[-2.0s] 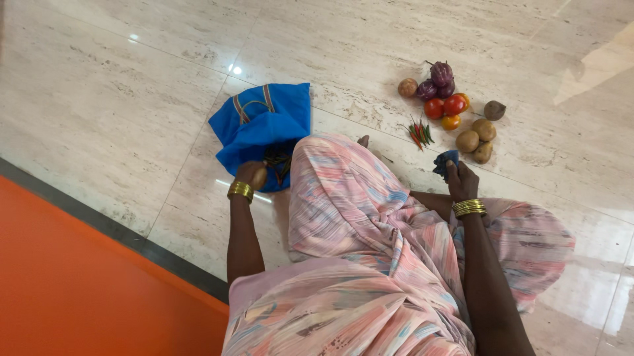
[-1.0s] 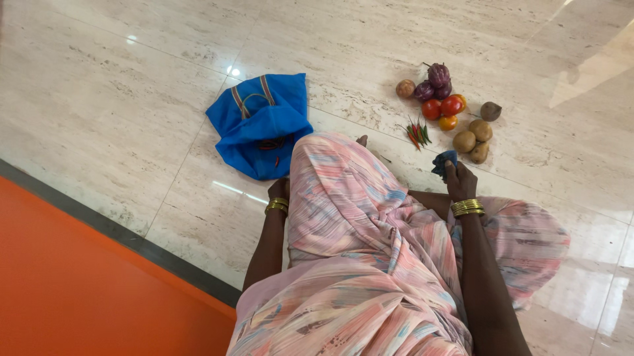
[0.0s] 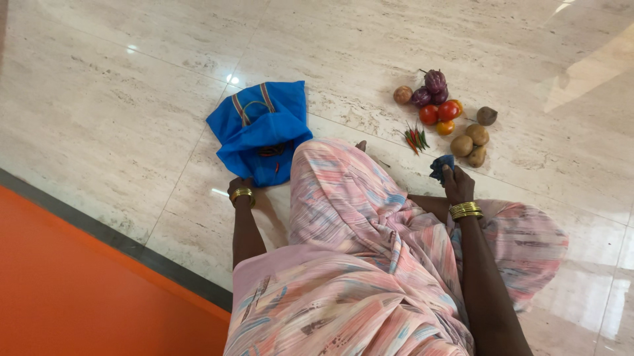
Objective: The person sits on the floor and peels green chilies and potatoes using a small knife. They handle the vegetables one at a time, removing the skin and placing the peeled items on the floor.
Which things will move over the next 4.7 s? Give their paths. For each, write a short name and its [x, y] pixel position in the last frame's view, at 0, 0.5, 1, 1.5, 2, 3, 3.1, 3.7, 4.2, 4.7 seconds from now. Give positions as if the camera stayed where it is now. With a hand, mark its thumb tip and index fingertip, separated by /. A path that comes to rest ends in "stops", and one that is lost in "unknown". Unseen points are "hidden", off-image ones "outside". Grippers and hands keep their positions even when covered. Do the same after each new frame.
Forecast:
blue fabric bag: [260, 132] [258, 149] stops
brown potato: hidden hidden [338, 159] [398, 185] [397, 184] [394, 191] [394, 189] [393, 190] [392, 183] [389, 181]
small dark blue cloth: [442, 168] [436, 168] [444, 167] [443, 182] [418, 188] [416, 187] [418, 185] [413, 187] [407, 186] [406, 188]
left hand: [254, 174]/[247, 180] [285, 203]/[277, 209] [326, 150]/[344, 144] [394, 177]/[406, 173] [400, 184]/[406, 177] [396, 173]/[402, 180] [394, 170]/[400, 177] [395, 170]/[398, 175] [389, 164]/[398, 170] [386, 164]/[394, 167]
right hand: [445, 164]/[444, 174] [439, 167]/[440, 175] [451, 173]/[445, 161] [439, 183]/[441, 178] [413, 196]/[422, 185] [413, 186]/[418, 177] [415, 187]/[423, 175] [411, 189]/[414, 179] [406, 189]/[409, 179] [404, 191]/[407, 181]

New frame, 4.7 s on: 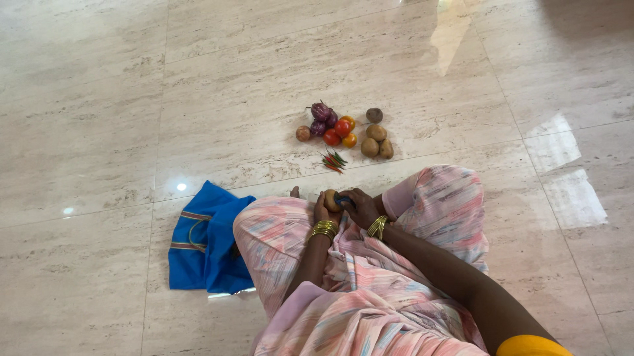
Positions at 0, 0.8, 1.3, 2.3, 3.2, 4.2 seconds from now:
small dark blue cloth: [343, 200] [343, 198] [348, 197] [345, 197] [353, 192] [350, 199]
left hand: [321, 189]/[330, 187] [324, 187]/[330, 184] [327, 187]/[330, 185] [333, 188]/[338, 184] [334, 189]/[337, 182] [326, 189]/[336, 187]
right hand: [343, 204]/[341, 194] [343, 202]/[341, 193] [347, 200]/[345, 191] [349, 200]/[343, 191] [353, 192]/[350, 184] [350, 200]/[347, 190]

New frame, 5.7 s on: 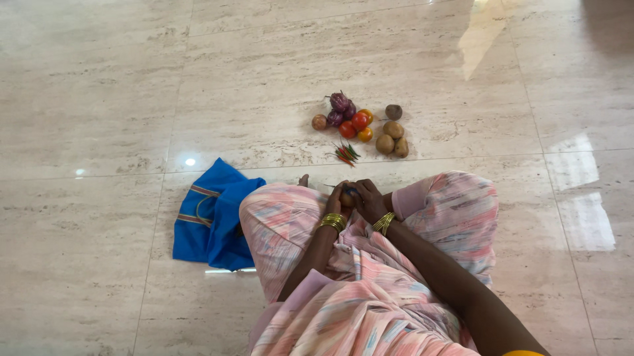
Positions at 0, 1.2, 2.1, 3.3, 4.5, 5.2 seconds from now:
left hand: [340, 181]/[346, 178] [335, 182]/[344, 179] [343, 187]/[350, 185] [343, 191]/[346, 187] [354, 189]/[357, 184] [347, 187]/[351, 183]

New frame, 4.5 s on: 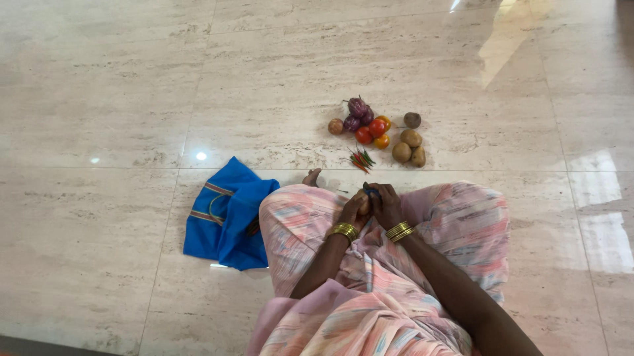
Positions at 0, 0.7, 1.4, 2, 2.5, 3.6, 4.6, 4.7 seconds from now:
brown potato: [364, 206] [360, 206] [359, 206] [355, 205] stops
small dark blue cloth: [371, 192] [368, 195] [367, 194] [365, 200] [363, 201] [361, 205] [367, 200] [367, 199]
left hand: [362, 195]/[366, 191] [355, 193]/[359, 189] [352, 191]/[356, 188] [347, 188]/[357, 188] [345, 188]/[356, 187] stops
right hand: [373, 194]/[371, 185] [369, 198]/[367, 188] [371, 197]/[368, 188] [367, 202]/[364, 193] [365, 205]/[364, 194] [362, 208]/[361, 198] [368, 202]/[366, 192] [368, 201]/[367, 191]

